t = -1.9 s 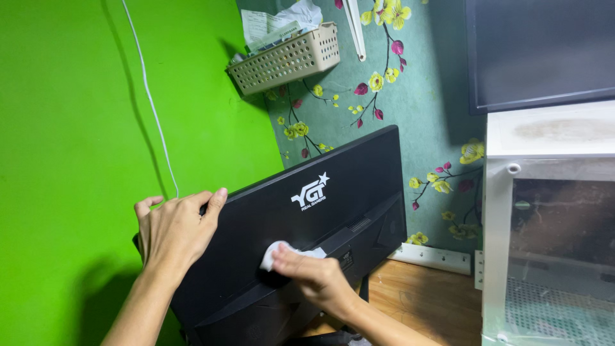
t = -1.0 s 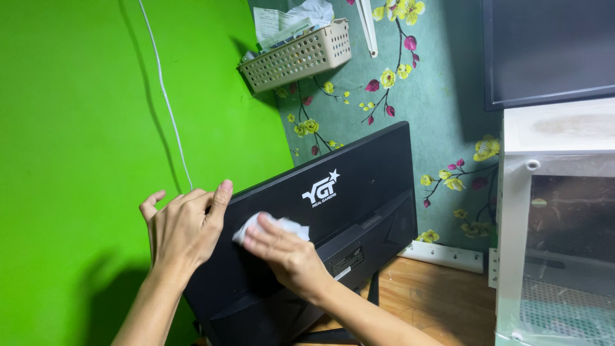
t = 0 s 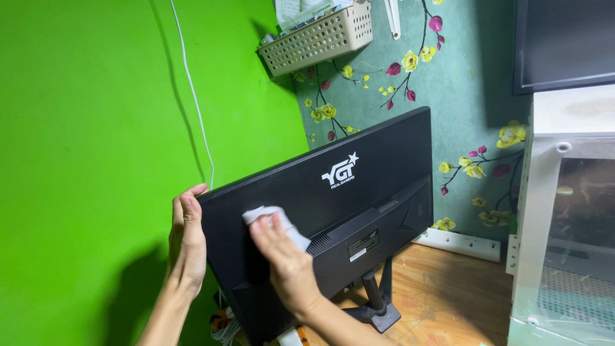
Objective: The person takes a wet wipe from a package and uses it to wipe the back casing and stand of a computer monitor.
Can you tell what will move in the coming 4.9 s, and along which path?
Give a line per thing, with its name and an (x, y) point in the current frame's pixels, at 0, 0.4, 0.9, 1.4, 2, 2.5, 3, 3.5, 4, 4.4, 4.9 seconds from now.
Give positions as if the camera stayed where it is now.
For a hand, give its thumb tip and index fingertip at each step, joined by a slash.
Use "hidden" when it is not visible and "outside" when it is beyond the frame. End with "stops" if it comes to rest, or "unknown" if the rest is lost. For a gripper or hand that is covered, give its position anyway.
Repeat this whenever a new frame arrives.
white wet wipe: (276, 223) (246, 263) (304, 258) (354, 286) (355, 321) (380, 313) (366, 284) (364, 275) (378, 287) (382, 295) (376, 279)
left hand: (182, 197)/(203, 188) (186, 210)/(182, 194) (319, 271)/(295, 255) (299, 261)/(302, 269) (333, 250)/(324, 248) (358, 285)/(329, 282) (314, 264)/(318, 250) (312, 246)/(307, 253) (368, 261)/(374, 257) (355, 280)/(342, 270) (336, 247)/(325, 225)
right hand: (277, 246)/(254, 222) (262, 272)/(244, 253) (314, 243)/(312, 231) (361, 270)/(358, 275) (354, 285)/(357, 283) (372, 257)/(375, 264) (415, 233)/(408, 225) (406, 237)/(409, 245) (379, 255)/(368, 262) (382, 265)/(367, 259) (377, 262)/(364, 259)

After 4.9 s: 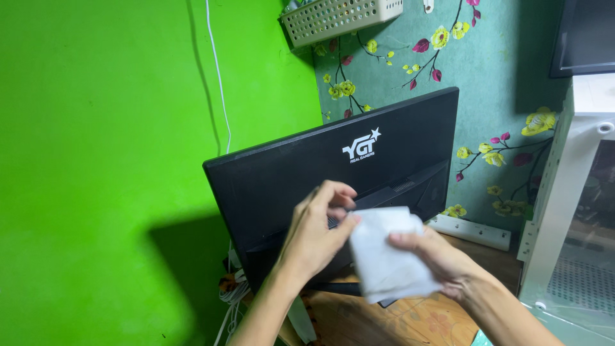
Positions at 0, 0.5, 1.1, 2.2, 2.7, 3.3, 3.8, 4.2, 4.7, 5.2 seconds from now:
white wet wipe: (389, 254) (379, 132) (251, 231) (352, 212) (372, 207) (339, 220) (426, 183) (478, 163) (444, 155) (344, 175)
left hand: (355, 217)/(345, 195) (182, 170)/(197, 159) (155, 167)/(207, 159) (253, 220)/(216, 214) (242, 223)/(223, 212) (241, 224)/(222, 213) (242, 226)/(221, 215) (243, 234)/(226, 222) (221, 245)/(205, 234) (223, 242)/(207, 232)
right hand: (393, 236)/(378, 234) (363, 144)/(363, 140) (256, 251)/(224, 240) (342, 233)/(331, 217) (370, 225)/(359, 215) (351, 238)/(322, 219) (417, 198)/(410, 182) (479, 156)/(471, 161) (447, 137)/(444, 144) (314, 210)/(340, 166)

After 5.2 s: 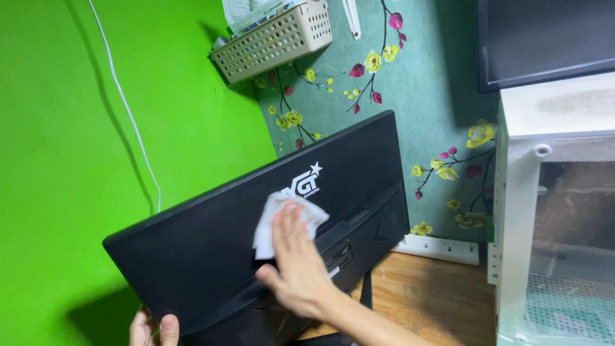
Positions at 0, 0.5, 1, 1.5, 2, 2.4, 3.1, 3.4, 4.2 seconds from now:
white wet wipe: (286, 221) (350, 177) (246, 249) (184, 338) outside (216, 293) outside outside (236, 333)
left hand: (167, 314)/(149, 303) (171, 315)/(152, 303) (127, 328)/(152, 309) outside/(160, 309) outside (224, 320)/(229, 309) outside outside outside/(269, 331)
right hand: (257, 268)/(282, 211) (332, 196)/(349, 166) (199, 309)/(236, 242) outside outside (282, 318)/(272, 286) (299, 324)/(268, 285) (318, 297)/(293, 261) (358, 285)/(331, 239)

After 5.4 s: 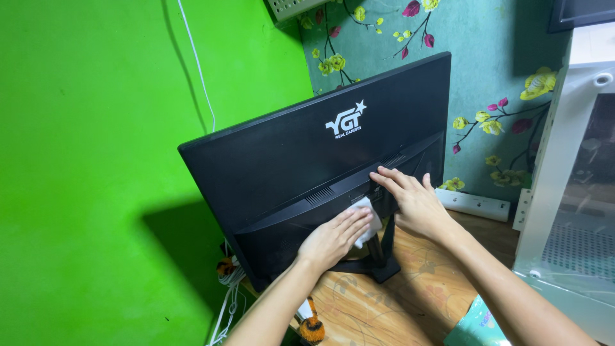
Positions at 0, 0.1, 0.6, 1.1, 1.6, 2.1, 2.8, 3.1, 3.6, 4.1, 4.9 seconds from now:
white wet wipe: (363, 220) (355, 227) (283, 268) (313, 255) (333, 247) (341, 219) (411, 180) (379, 204) (418, 172) (434, 157) (388, 217)
left hand: (348, 244)/(370, 220) (334, 251)/(360, 229) (247, 284)/(267, 272) (296, 282)/(318, 258) (303, 279)/(326, 253) (334, 243)/(350, 212) (404, 204)/(421, 174) (360, 228)/(386, 206) (407, 203)/(426, 172) (427, 187)/(440, 164) (384, 248)/(387, 230)
right hand: (399, 210)/(372, 172) (405, 211)/(372, 174) (402, 218)/(372, 174) (381, 227)/(362, 190) (394, 237)/(384, 200) (416, 224)/(418, 194) (427, 215)/(432, 185) (440, 223)/(443, 194) (446, 221)/(451, 190) (453, 216)/(464, 189) (443, 237)/(451, 212)

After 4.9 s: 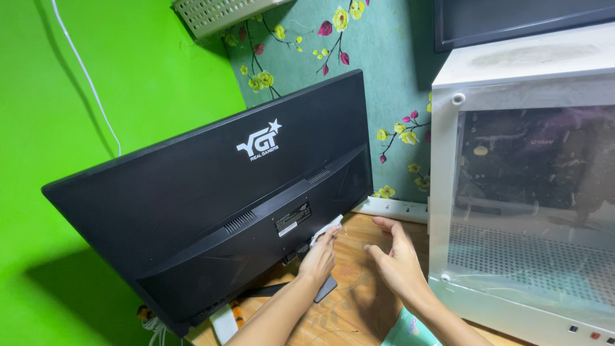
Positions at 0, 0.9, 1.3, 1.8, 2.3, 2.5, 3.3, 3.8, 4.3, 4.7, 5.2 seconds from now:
white wet wipe: (328, 231) (369, 195) (319, 240) (303, 255) (317, 248) (304, 259) (323, 244) (316, 258) (317, 257) (328, 248) (336, 255)
left hand: (326, 263)/(328, 244) (361, 230)/(363, 214) (321, 274)/(326, 243) (298, 276)/(301, 253) (312, 266)/(313, 243) (303, 278)/(301, 255) (295, 311)/(293, 302) (300, 297)/(297, 289) (300, 304)/(298, 297) (300, 309)/(297, 298) (300, 292)/(289, 276)
right hand: (371, 249)/(378, 222) (372, 269)/(368, 245) (360, 278)/(356, 258) (345, 294)/(341, 276) (346, 294)/(337, 278) (351, 291)/(346, 278) (328, 252)/(325, 238) (321, 267)/(303, 248) (325, 261)/(307, 246) (334, 255)/(322, 241) (336, 268)/(323, 263)

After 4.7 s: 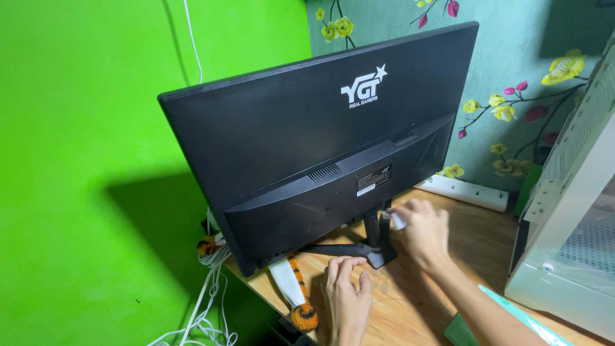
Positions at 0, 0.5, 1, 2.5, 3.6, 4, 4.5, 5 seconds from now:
white wet wipe: (396, 219) (397, 229) (405, 201) (393, 244) (363, 252) (352, 255) (356, 249) (321, 248)
left hand: (365, 275)/(362, 264) (357, 258)/(345, 241) (352, 260)/(344, 235) (354, 264)/(347, 239) (342, 262)/(332, 231) (350, 289)/(350, 277) (353, 262)/(342, 244) (324, 261)/(315, 255)
right hand: (401, 228)/(390, 211) (396, 242)/(379, 234) (386, 214)/(379, 203) (386, 253)/(385, 241) (344, 256)/(341, 234) (370, 271)/(362, 259) (401, 244)/(395, 236) (387, 262)/(383, 243)

